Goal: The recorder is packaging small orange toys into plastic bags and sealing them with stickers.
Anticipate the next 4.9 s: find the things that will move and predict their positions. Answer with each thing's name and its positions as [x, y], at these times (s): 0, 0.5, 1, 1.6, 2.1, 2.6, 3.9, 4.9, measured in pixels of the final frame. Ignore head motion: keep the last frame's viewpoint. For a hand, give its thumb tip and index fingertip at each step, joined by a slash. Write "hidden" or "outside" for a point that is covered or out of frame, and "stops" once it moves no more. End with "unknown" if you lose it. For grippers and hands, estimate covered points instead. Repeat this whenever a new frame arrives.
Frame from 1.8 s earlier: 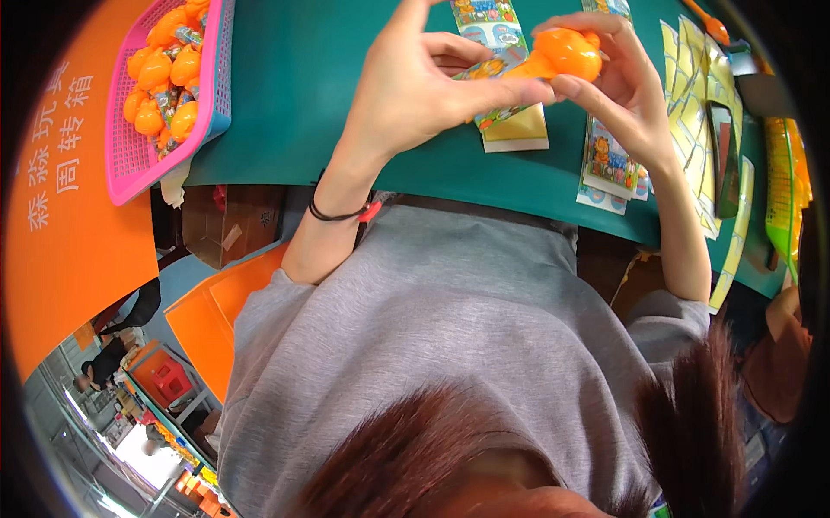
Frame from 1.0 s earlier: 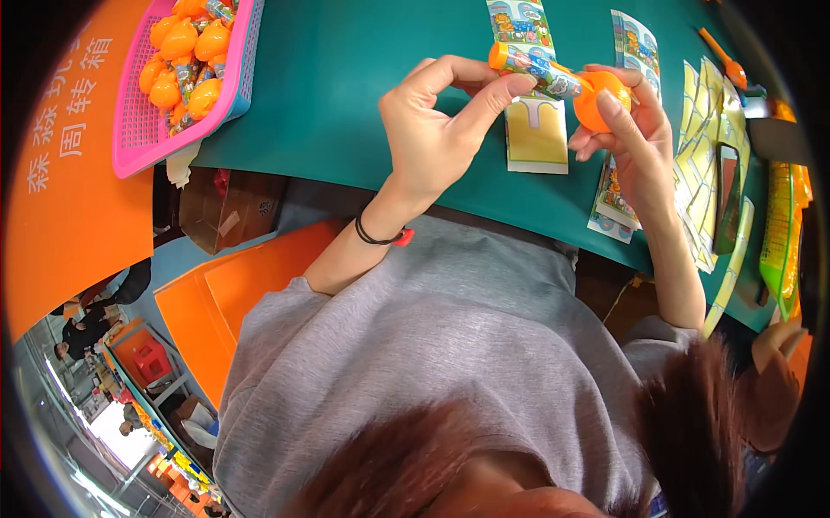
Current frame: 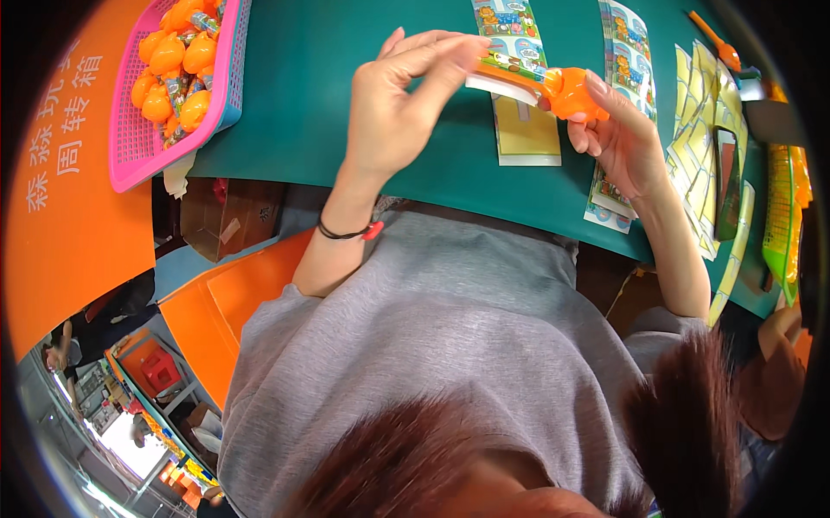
orange cat-head toy with handle: [539, 85] [541, 99] [507, 115] hidden hidden hidden hidden hidden
cartoon sticker strip with yellow backing: [519, 67] [519, 67] [519, 67] [509, 57] [539, 55] [521, 72] [531, 113] [531, 113]
colorful cartoon sticker: [506, 76] [507, 95] [486, 119] hidden hidden hidden hidden hidden
colorful cartoon sticker: [516, 54] [516, 54] [516, 54] [512, 74] [538, 73] [527, 89] [596, 19] outside
colorful cartoon sticker: [507, 19] [507, 19] [507, 19] [506, 25] [541, 18] [520, 40] stops
left hand: [486, 73]/[484, 51] [518, 110]/[531, 83] [490, 125]/[493, 86] [360, 33]/[349, 12] [508, 102]/[512, 99] [504, 104]/[514, 87] [526, 141]/[528, 126] [459, 57]/[409, 5]
right hand: [594, 74]/[555, 80] [584, 84]/[546, 95] [554, 107]/[525, 75] outside outside [528, 108]/[522, 77] [608, 44]/[608, 31] outside

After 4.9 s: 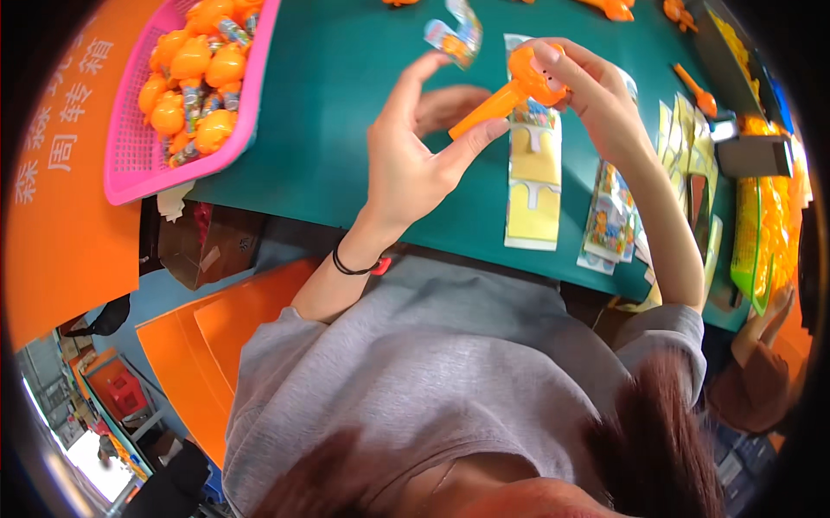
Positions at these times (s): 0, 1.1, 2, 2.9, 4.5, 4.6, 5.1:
orange cat-head toy with handle: [517, 88] [582, 155] [579, 158] [573, 160] [583, 144] [584, 144] [572, 148]
colorful cartoon sticker: [455, 36] [575, 189] [574, 187] [569, 189] [561, 144] [564, 142] [550, 132]
left hand: [495, 123]/[455, 65] [551, 186]/[545, 173] [553, 181]/[544, 171] [552, 192]/[538, 174] [540, 149]/[523, 147] [538, 146]/[520, 140] [531, 139]/[494, 125]
right hand: [545, 51]/[522, 53] [607, 118]/[575, 96] [604, 118]/[575, 96] [597, 121]/[571, 98] [624, 130]/[585, 112] [625, 131]/[585, 115] [609, 134]/[571, 135]

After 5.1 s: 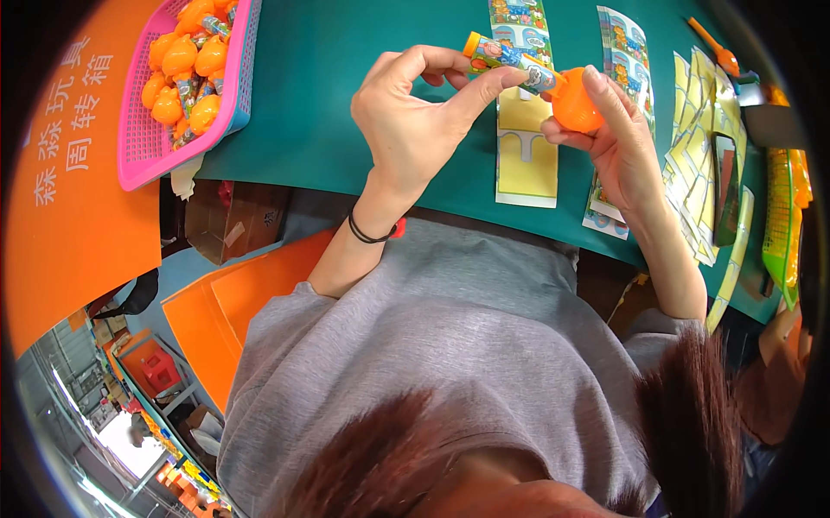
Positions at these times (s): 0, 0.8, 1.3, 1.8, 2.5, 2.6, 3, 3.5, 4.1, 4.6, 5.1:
orange cat-head toy with handle: [550, 83] [540, 87] [541, 103] [534, 113] [164, 85] stops
cartoon sticker strip with yellow backing: [525, 98] [525, 98] [525, 98] [525, 98] [533, 87] [516, 94] [523, 112] [526, 119] [526, 114] [519, 124] [531, 130]
colorful cartoon sticker: [515, 65] [503, 80] [503, 102] [511, 113] [175, 89] stops
colorful cartoon sticker: [521, 47] [521, 47] [521, 47] [521, 47] [529, 56] [514, 63] [527, 70] [524, 76] [522, 68] [510, 80] [506, 89]
left hand: [509, 82]/[466, 71] [487, 77]/[478, 48] [513, 115]/[525, 90] [517, 122]/[523, 109] [411, 67]/[397, 43] [469, 96]/[449, 66] [513, 107]/[525, 108] [511, 121]/[521, 108] [514, 121]/[523, 106] [500, 124]/[502, 102] [530, 172]/[539, 154]
right hand: [597, 68]/[560, 78] [592, 73]/[547, 75] [584, 77]/[549, 74] [560, 95]/[533, 94] [533, 32]/outside [528, 23]/outside [550, 57]/[554, 15] [537, 101]/[529, 86] [541, 92]/[533, 81] [522, 106]/[520, 93] [523, 105]/[524, 105]

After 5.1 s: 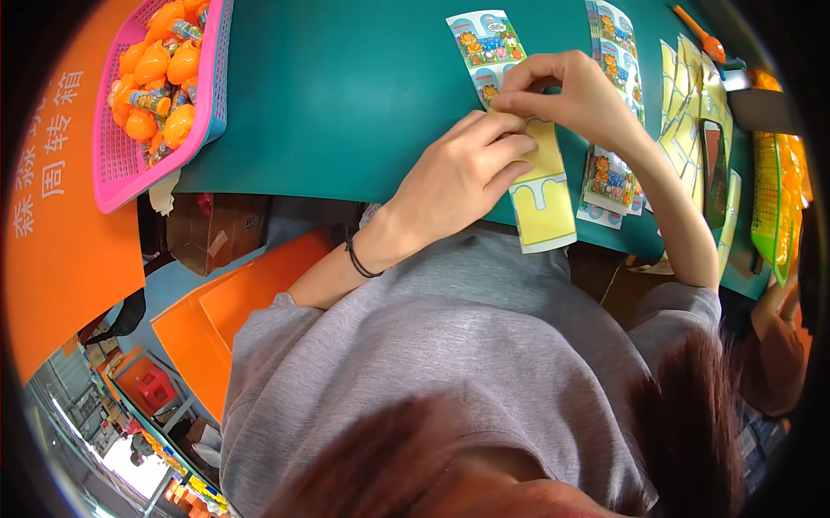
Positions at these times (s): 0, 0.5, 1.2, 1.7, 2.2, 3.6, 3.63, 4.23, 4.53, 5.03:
orange cat-head toy with handle: hidden hidden outside outside [559, 58] [556, 76] [556, 76] [556, 79] [555, 78] [546, 83]
cartoon sticker strip with yellow backing: [521, 124] [521, 123] [544, 115] stops
colorful cartoon sticker: [501, 85] [512, 77] [393, 21] outside [497, 19] [557, 116] [557, 116] [555, 117] [554, 116] [542, 120]
left hand: [523, 168]/[533, 150] [487, 86]/[492, 80] [365, 45]/[367, 38] [399, 54]/[348, 19] [525, 102]/[482, 40] [524, 113]/[521, 104] [523, 113]/[521, 104] [526, 114]/[519, 107] [528, 114]/[517, 107] [534, 132]/[508, 109]
right hand: [513, 99]/[513, 99] [529, 103]/[521, 93] outside outside [599, 71]/[573, 18] [602, 39]/[556, 24] [602, 40]/[557, 25] [597, 36]/[547, 29] [600, 35]/[550, 28] [592, 42]/[554, 28]

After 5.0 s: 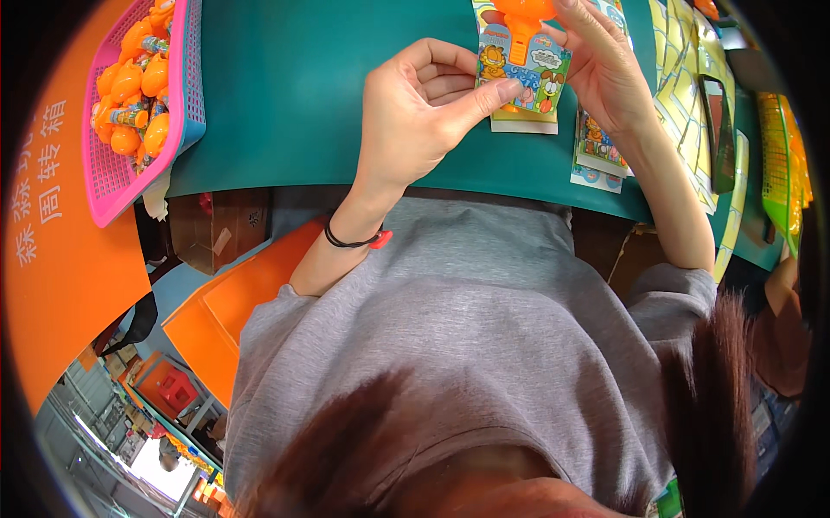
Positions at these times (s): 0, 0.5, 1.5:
orange cat-head toy with handle: [520, 36] [511, 41] [491, 44]
colorful cartoon sticker: [521, 76] [501, 79] [452, 27]
left hand: [513, 89]/[483, 68] [524, 73]/[449, 0] [429, 34]/[407, 34]
right hand: outside [550, 12]/outside [542, 27]/[496, 45]

